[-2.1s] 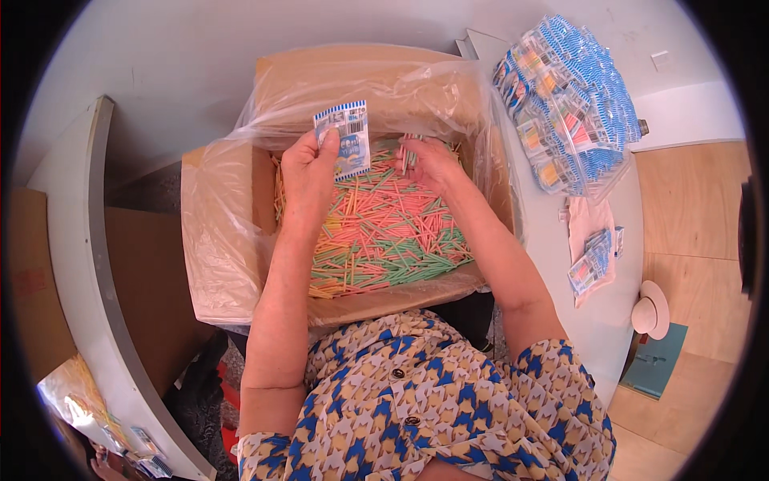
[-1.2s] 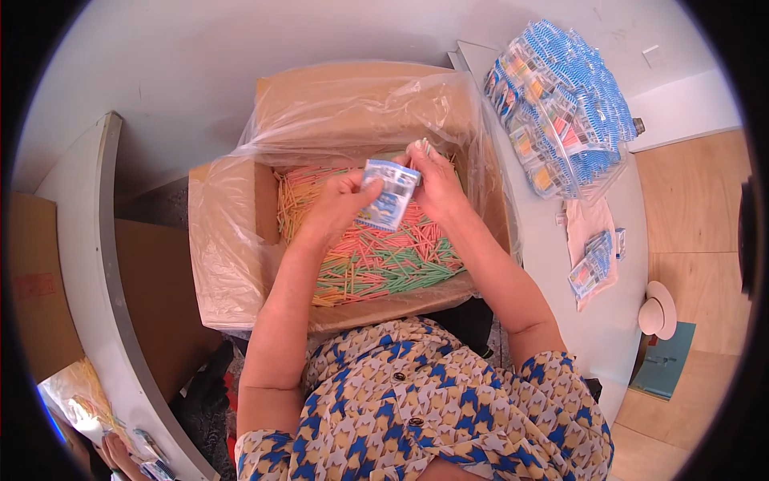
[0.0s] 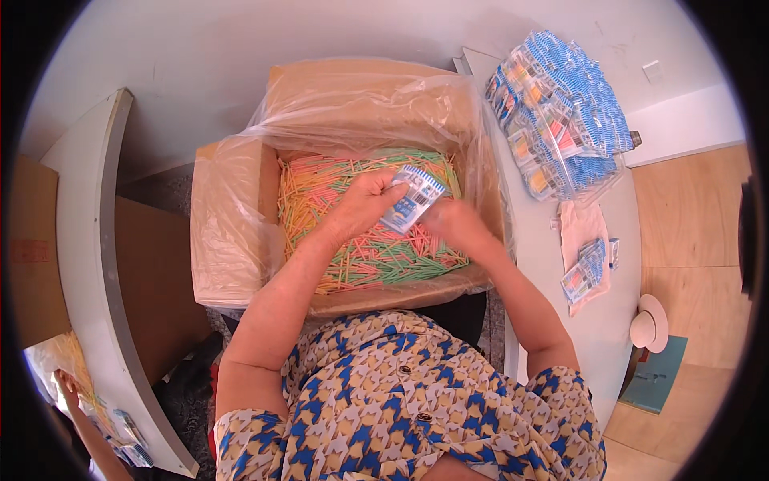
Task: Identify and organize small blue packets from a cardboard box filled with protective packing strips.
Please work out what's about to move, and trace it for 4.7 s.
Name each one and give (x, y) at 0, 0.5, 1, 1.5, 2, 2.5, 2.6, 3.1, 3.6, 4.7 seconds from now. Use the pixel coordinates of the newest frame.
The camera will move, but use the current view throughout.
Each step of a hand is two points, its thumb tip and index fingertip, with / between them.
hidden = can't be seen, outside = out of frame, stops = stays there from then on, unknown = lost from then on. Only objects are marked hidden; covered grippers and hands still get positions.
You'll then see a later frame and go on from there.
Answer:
small blue-striped packet: (412, 200) (389, 198) (380, 191) (373, 177) (364, 180) (377, 182) (383, 180) (395, 184) (404, 186) (370, 145)
bunch of pink and green sticks: hidden (442, 228) (423, 211) (414, 203) (405, 201) (416, 199) (423, 195) (436, 175) (421, 174) hidden
left hand: (407, 193)/(411, 197) (388, 184)/(389, 182) (371, 183)/(369, 187) (354, 177)/(360, 169) (354, 172)/(357, 166) (372, 174)/(377, 180) (375, 175)/(383, 176) (386, 186)/(391, 179) (394, 187)/(397, 188) (358, 142)/(367, 147)
right hand: (426, 219)/(430, 222) (420, 222)/(435, 227) (400, 206)/(418, 206) (394, 201)/(413, 199) (386, 203)/(401, 196) (395, 190)/(401, 190) (401, 185)/(410, 190) (415, 148)/(426, 164) (406, 155)/(420, 159) (388, 183)/(383, 176)

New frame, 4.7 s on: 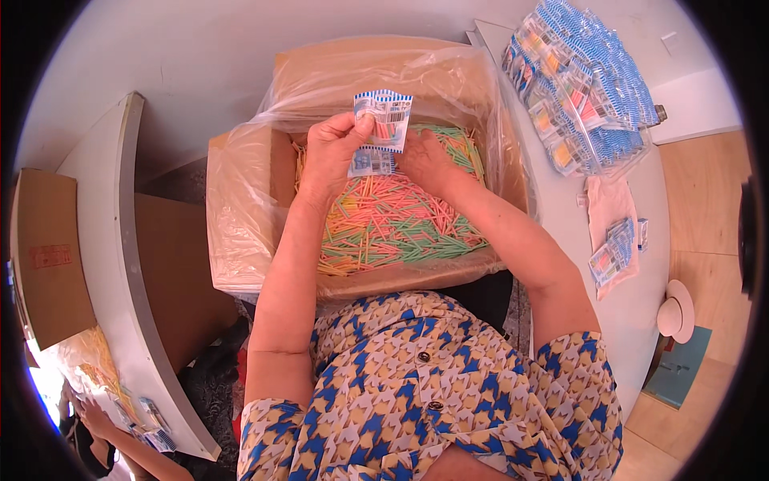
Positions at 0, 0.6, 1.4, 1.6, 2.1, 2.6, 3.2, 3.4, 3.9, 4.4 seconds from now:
small blue-striped packet: (382, 121) (384, 132) (399, 146) (406, 152) (389, 142) (383, 139) (429, 185) (432, 192) (435, 183) (433, 169)
bunch of green and yellow sticks: hidden (432, 154) (416, 206) (402, 205) (417, 164) (433, 151) (429, 138) (435, 144) (456, 149) (482, 152)
left hand: (370, 119)/(380, 124) (374, 124)/(385, 127) (387, 130)/(400, 131) (399, 140)/(413, 145) (383, 131)/(403, 131) (375, 127)/(389, 125) (421, 175)/(428, 177) (422, 183)/(426, 186) (425, 181)/(429, 183) (420, 172)/(428, 164)
right hand: (408, 161)/(403, 154) (428, 153)/(426, 158) (390, 187)/(392, 192) (380, 187)/(389, 197) (399, 172)/(400, 182) (426, 148)/(416, 158) (416, 141)/(414, 119) (414, 148)/(424, 142) (446, 135)/(458, 150) (473, 126)/(485, 141)

